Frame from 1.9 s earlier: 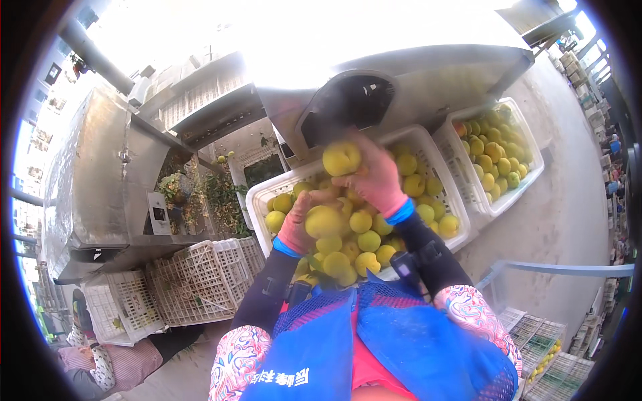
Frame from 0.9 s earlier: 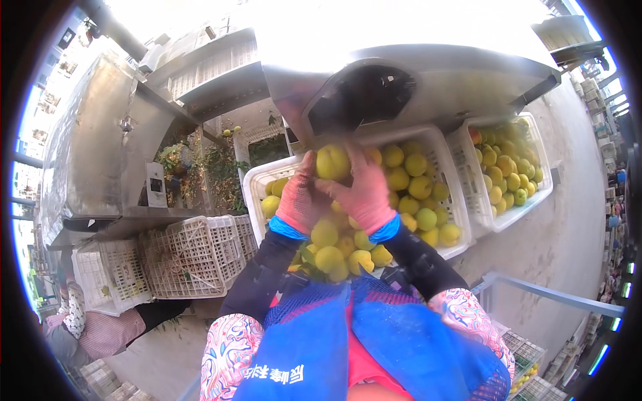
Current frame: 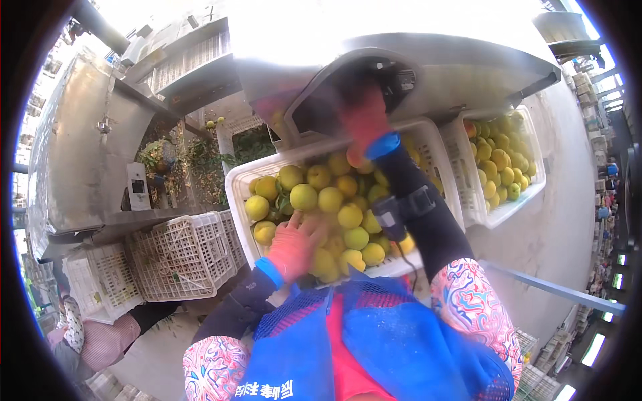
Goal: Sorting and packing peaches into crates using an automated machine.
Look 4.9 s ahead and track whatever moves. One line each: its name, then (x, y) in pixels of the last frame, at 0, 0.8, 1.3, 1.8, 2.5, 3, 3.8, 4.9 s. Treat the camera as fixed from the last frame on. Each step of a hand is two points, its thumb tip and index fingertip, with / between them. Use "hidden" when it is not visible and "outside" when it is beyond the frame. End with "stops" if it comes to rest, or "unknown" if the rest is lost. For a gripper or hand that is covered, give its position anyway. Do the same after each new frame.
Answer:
large green-yellow peach: hidden (309, 190) (300, 196) (296, 178) (338, 128) hidden hidden hidden
yellow peach: hidden hidden hidden hidden hidden (301, 223) (292, 189) (328, 134)
sprig of green leaves: hidden hidden hidden hidden hidden hidden (265, 170) (222, 170)
left hand: (311, 247)/(324, 225) (295, 202)/(326, 172) (298, 219)/(306, 169) (268, 185)/(294, 156) (323, 239)/(327, 209) (312, 231)/(301, 206) (259, 185)/(297, 167) (229, 173)/(222, 168)
right hand: (330, 118)/(341, 87) (362, 156)/(341, 164) (327, 190)/(350, 148) (323, 130)/(338, 99) (322, 144)/(357, 101) (327, 207)/(328, 173) (327, 158)/(358, 113) (306, 144)/(336, 112)

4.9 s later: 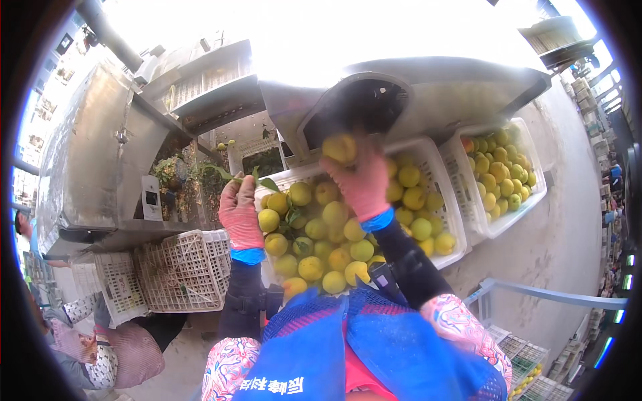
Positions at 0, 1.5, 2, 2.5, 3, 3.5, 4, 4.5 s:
yellow-green peach with leaf: (300, 193) (311, 177) (317, 181) hidden hidden hidden hidden hidden
pale green peach: (316, 229) hidden hidden hidden (318, 215) (321, 224) (315, 195) (315, 182)
golden peach: hidden hidden hidden (356, 203) (352, 202) (344, 217) (346, 164) hidden
left hand: (249, 182)/(242, 178) (292, 179)/(312, 165) (295, 178)/(324, 173) (320, 238)/(328, 216) (322, 220)/(316, 201) (298, 217)/(328, 207) (299, 193)/(322, 178) (317, 196)/(317, 165)
right hand: (319, 158)/(346, 130) (339, 159)/(351, 122) (310, 201)/(331, 152) (336, 129)/(350, 104) (352, 200)/(358, 194) (341, 232)/(345, 193) (336, 179)/(353, 140) (313, 196)/(329, 155)

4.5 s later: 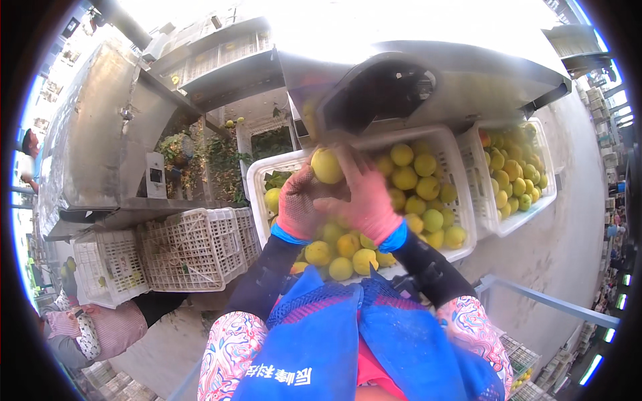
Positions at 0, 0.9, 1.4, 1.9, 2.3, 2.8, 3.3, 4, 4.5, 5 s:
yellow-green peach: hidden hidden (325, 177) (318, 162) (332, 168) (338, 167) (353, 123) hidden hidden hidden
red-blushed peach: hidden hidden (357, 179) (353, 166) hidden hidden hidden hidden hidden hidden
left hand: (328, 181)/(328, 147) (347, 183)/(326, 165) (316, 179)/(340, 166) (304, 162)/(329, 149) (320, 187)/(321, 146) (343, 181)/(337, 136) (331, 187)/(322, 159) (331, 174)/(336, 167) (332, 158)/(345, 143) (347, 185)/(340, 164)
right hand: (324, 181)/(342, 136) (348, 139)/(364, 109) (355, 187)/(362, 173) (342, 181)/(362, 137) (339, 115)/(358, 97) (334, 188)/(348, 142) (341, 132)/(369, 97) (341, 176)/(356, 148) (335, 182)/(359, 134) (344, 119)/(366, 93)

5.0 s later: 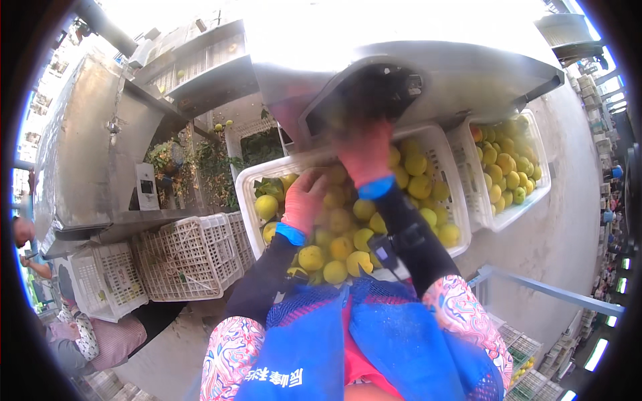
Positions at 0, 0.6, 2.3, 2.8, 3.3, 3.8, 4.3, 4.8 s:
yellow-green peach: hidden (305, 212) (300, 170) (305, 167) (334, 126) hidden hidden hidden
creased yellow peach: hidden hidden hidden hidden hidden hidden (311, 192) (304, 181)
yellow-green peach: hidden hidden hidden hidden hidden hidden (342, 182) (343, 139)
left hand: (335, 190)/(326, 169) (312, 217)/(300, 188) (313, 174)/(308, 152) (277, 160)/(312, 151) (335, 212)/(336, 194) (343, 204)/(336, 191) (294, 190)/(323, 165) (278, 173)/(316, 155)
right hand: (326, 125)/(347, 97) (321, 201)/(333, 193) (327, 164)/(364, 117) (308, 164)/(329, 116) (327, 132)/(348, 99) (378, 160)/(392, 145) (342, 203)/(350, 161) (333, 154)/(359, 115)

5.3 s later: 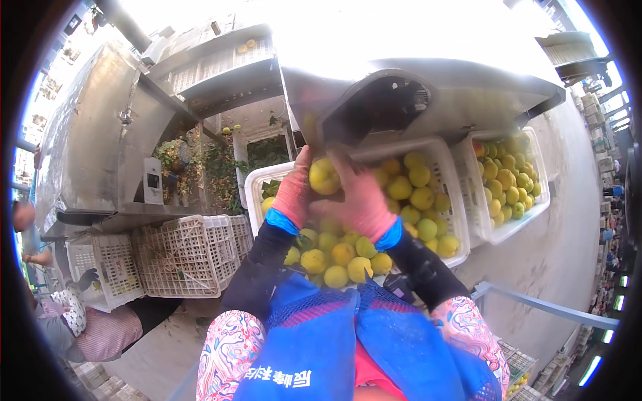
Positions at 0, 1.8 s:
left hand: (310, 149)/(335, 153) (326, 182)/(336, 162)
right hand: (322, 188)/(339, 141) (348, 164)/(373, 125)

